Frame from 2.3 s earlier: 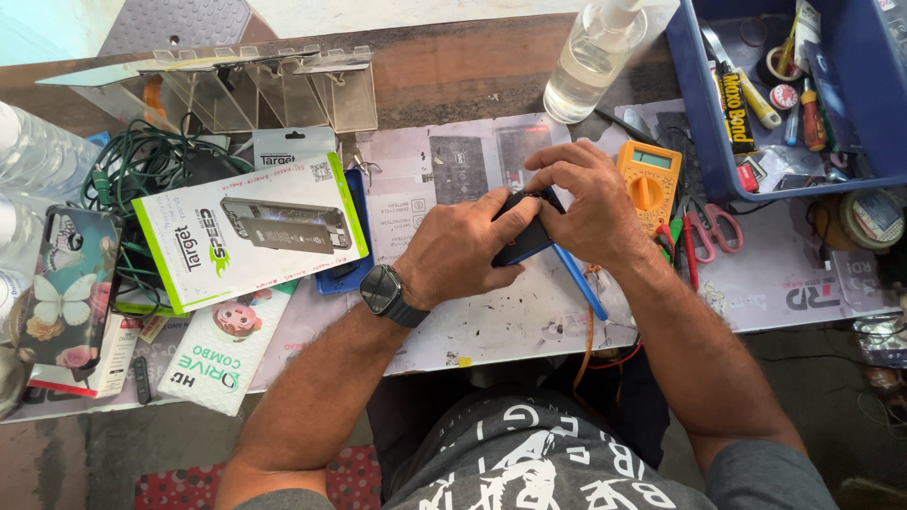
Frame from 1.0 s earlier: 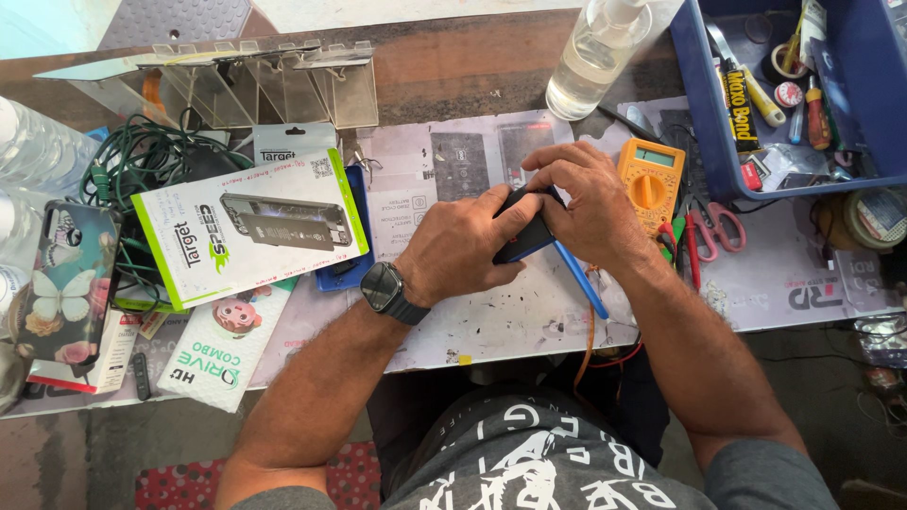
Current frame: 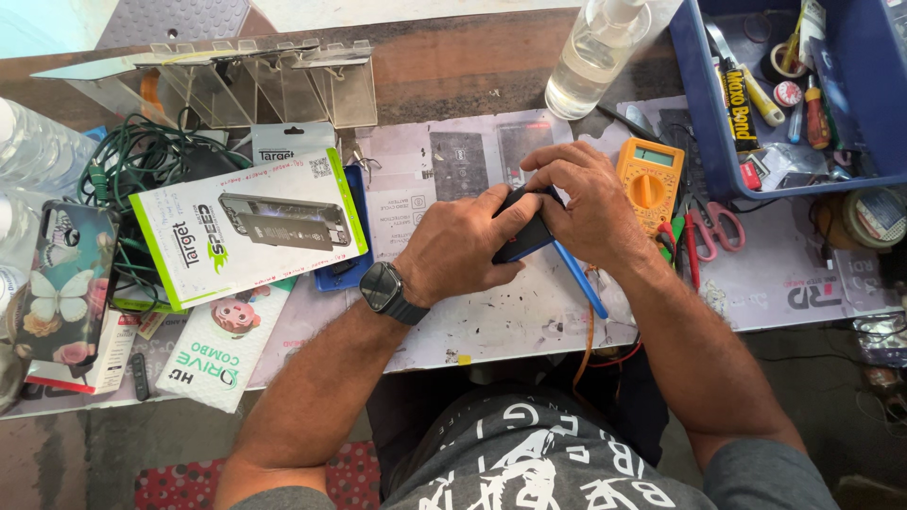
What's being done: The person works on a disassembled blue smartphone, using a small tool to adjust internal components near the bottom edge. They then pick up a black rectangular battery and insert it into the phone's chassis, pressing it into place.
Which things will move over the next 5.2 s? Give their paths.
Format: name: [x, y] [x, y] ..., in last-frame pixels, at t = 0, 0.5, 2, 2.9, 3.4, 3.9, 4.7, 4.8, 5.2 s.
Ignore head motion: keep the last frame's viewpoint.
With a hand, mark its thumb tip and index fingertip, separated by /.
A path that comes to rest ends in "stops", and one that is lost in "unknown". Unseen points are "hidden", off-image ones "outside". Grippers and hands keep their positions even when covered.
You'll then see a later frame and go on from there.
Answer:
left hand: [518, 266]/[535, 198] [518, 265]/[535, 199] [518, 263]/[536, 197] [520, 265]/[536, 198] [520, 264]/[535, 198] [518, 264]/[536, 198] [522, 259]/[523, 181] [524, 257]/[520, 178] [524, 264]/[529, 191]
right hand: [542, 198]/[534, 190] [540, 197]/[534, 191] [540, 196]/[533, 191] [539, 197]/[535, 190] [541, 198]/[536, 190] [540, 198]/[534, 192] [565, 191]/[555, 149] [569, 188]/[556, 148] [547, 207]/[543, 153]

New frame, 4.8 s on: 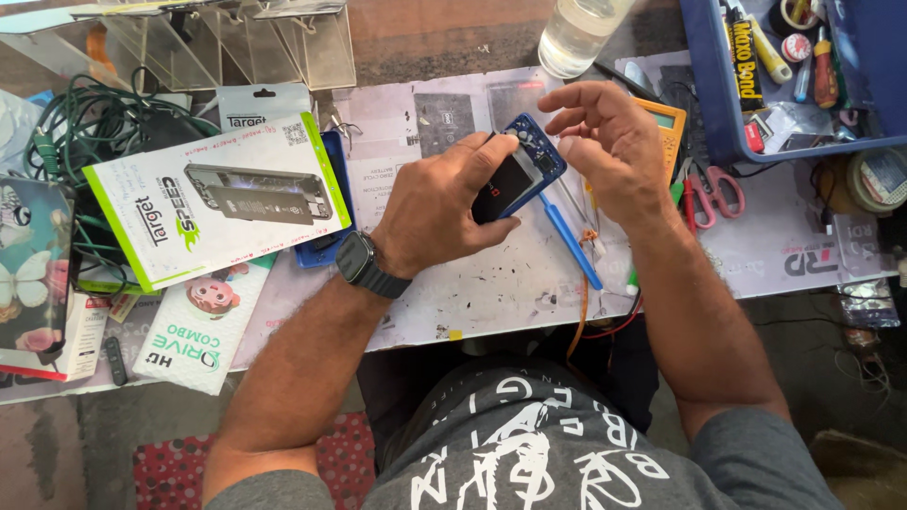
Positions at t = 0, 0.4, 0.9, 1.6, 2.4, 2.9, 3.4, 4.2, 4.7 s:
left hand: [516, 224]/[512, 136] [515, 232]/[522, 151] [518, 235]/[531, 154] [517, 235]/[529, 155] [515, 234]/[524, 153] [514, 231]/[522, 148] [510, 230]/[528, 150] [511, 233]/[520, 143] [517, 234]/[502, 121]
right hand: [566, 147]/[552, 101] [541, 169]/[537, 107] [532, 152]/[535, 118] [537, 154]/[538, 139] [545, 148]/[538, 121] [538, 162]/[530, 114] [537, 180]/[530, 114] stops

